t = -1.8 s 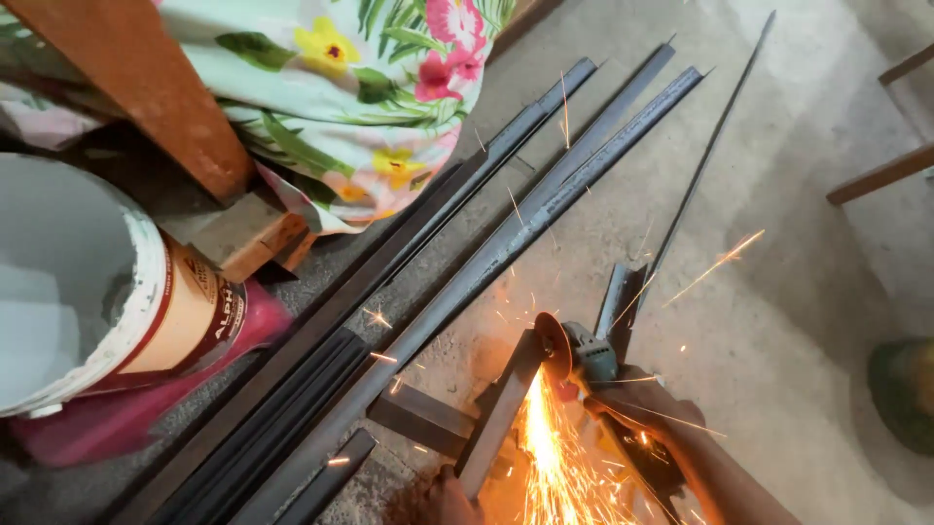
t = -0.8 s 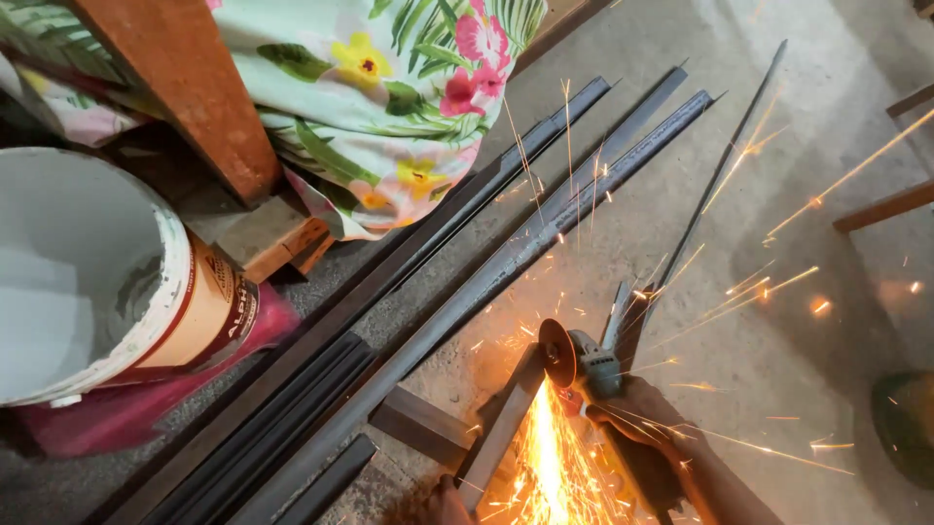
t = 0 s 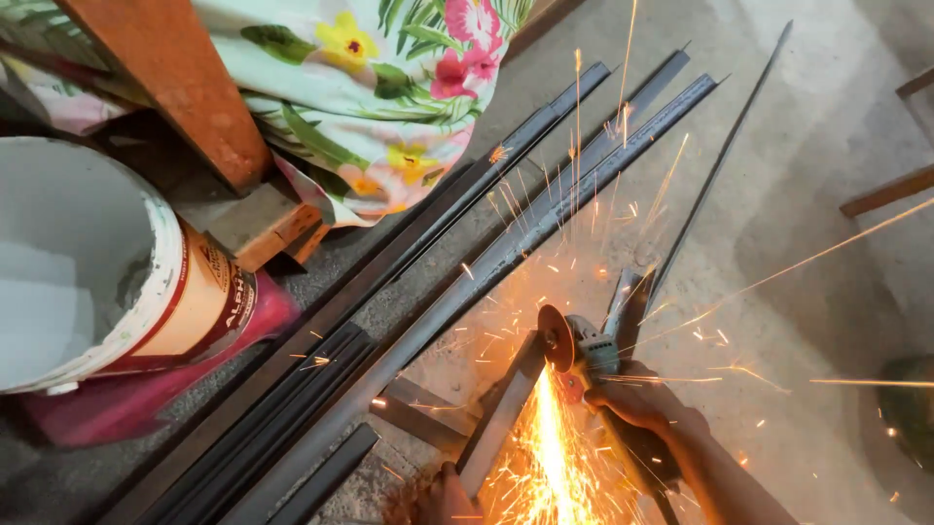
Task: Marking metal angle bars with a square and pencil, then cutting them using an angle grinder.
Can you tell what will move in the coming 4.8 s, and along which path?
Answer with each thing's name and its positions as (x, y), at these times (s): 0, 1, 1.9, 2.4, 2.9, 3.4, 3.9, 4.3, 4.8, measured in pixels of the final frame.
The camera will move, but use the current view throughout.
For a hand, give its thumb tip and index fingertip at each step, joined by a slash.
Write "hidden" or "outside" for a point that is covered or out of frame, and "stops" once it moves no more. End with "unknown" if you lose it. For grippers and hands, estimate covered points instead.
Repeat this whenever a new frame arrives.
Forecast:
teal angle grinder with red disc: (601, 367) (697, 373) (661, 387) (664, 378) (650, 376) (611, 387) (603, 385) stops
short dark steel angle bar: (499, 416) (466, 425) (407, 474) (412, 476) (419, 478) (433, 469) stops
left hand: (475, 499)/(453, 479) (449, 504)/(417, 474) (358, 507)/(341, 509) unknown
right hand: (595, 404)/(595, 394) (682, 403)/(689, 371) (673, 417)/(653, 396) (680, 410)/(655, 394) (671, 404)/(629, 389) (624, 406)/(608, 404) (622, 406)/(581, 388) (624, 405)/(601, 398) (623, 403)/(575, 386)

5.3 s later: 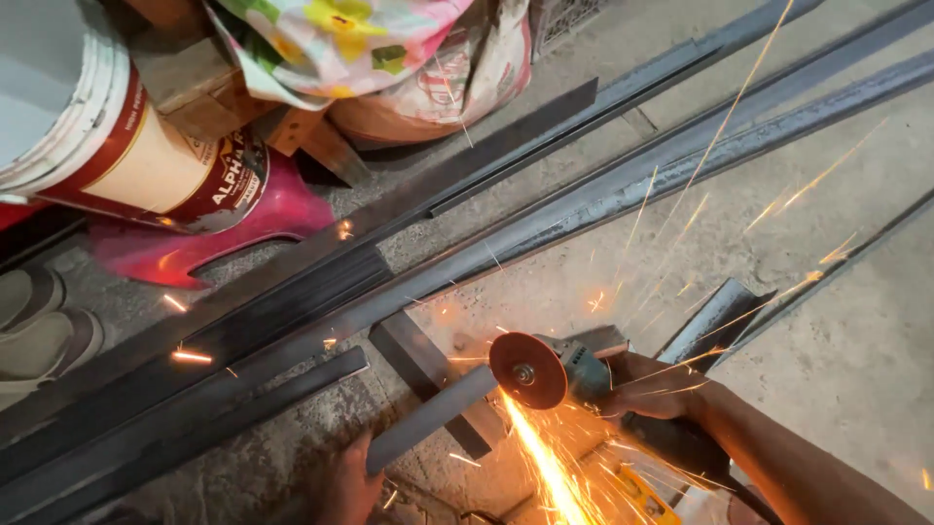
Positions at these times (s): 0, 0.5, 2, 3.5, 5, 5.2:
teal angle grinder with red disc: (595, 388) (594, 386) (588, 379) (583, 370) (593, 387) (592, 391)
left hand: (381, 474)/(368, 430) (382, 471)/(371, 433) (382, 473)/(376, 437) (381, 473)/(376, 450) (385, 473)/(373, 433) (386, 471)/(374, 429)
right hand: (610, 411)/(594, 401) (617, 412)/(603, 394) (587, 399)/(587, 392) (602, 395)/(593, 398) (606, 416)/(609, 411) (612, 422)/(587, 408)

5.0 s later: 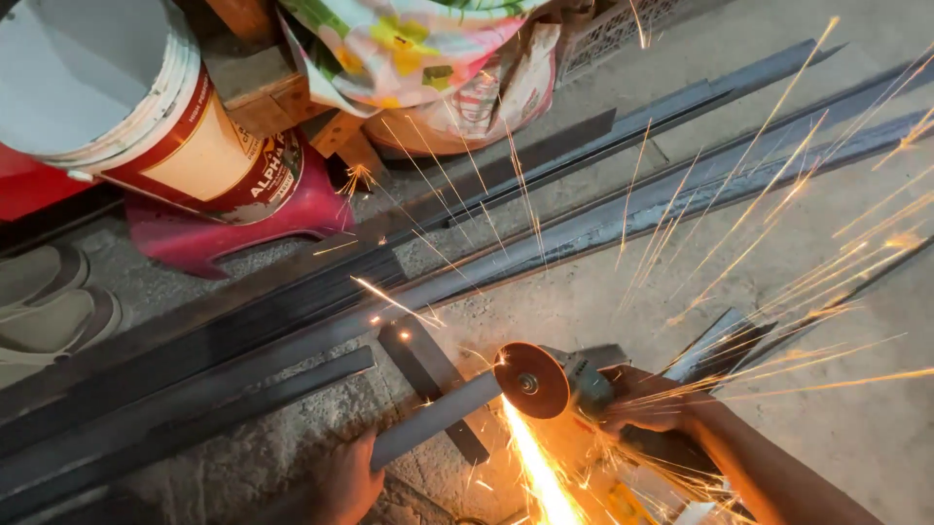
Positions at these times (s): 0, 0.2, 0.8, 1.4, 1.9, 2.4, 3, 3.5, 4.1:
teal angle grinder with red disc: (595, 400) (596, 402) (591, 392) (592, 394) (593, 395) (592, 388) (590, 389) (586, 378) (591, 391)
right hand: (607, 429)/(610, 424) (613, 433)/(590, 419) (606, 424)/(583, 400) (614, 420)/(591, 409) (611, 423)/(601, 417) (607, 420)/(578, 390) (603, 414)/(594, 408) (598, 408)/(582, 395) (601, 427)/(575, 406)

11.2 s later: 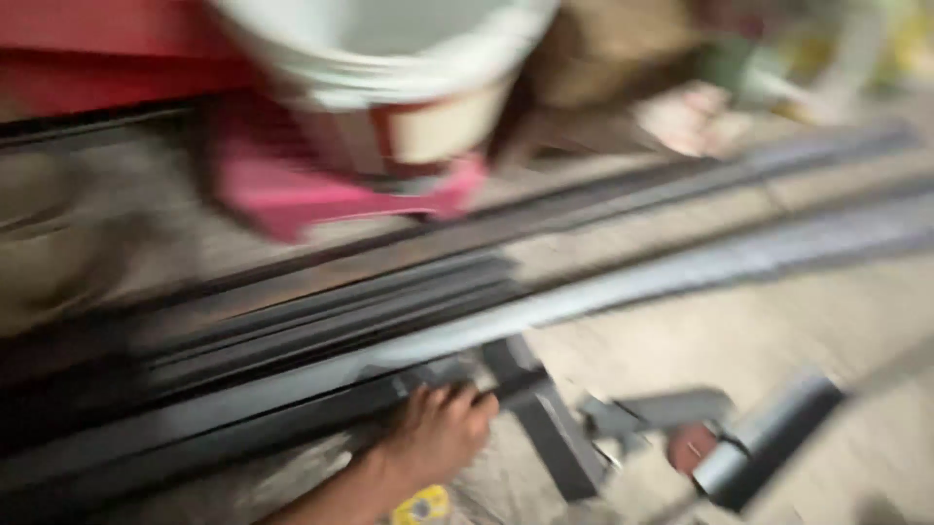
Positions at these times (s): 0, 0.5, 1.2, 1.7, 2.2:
short dark steel angle bar: (479, 404) (501, 408) (501, 408) (506, 405) (520, 455)
left hand: (478, 420)/(480, 420) (532, 403)/(505, 386) (588, 444)/(545, 410) (503, 408)/(516, 389) (527, 487)/(521, 438)

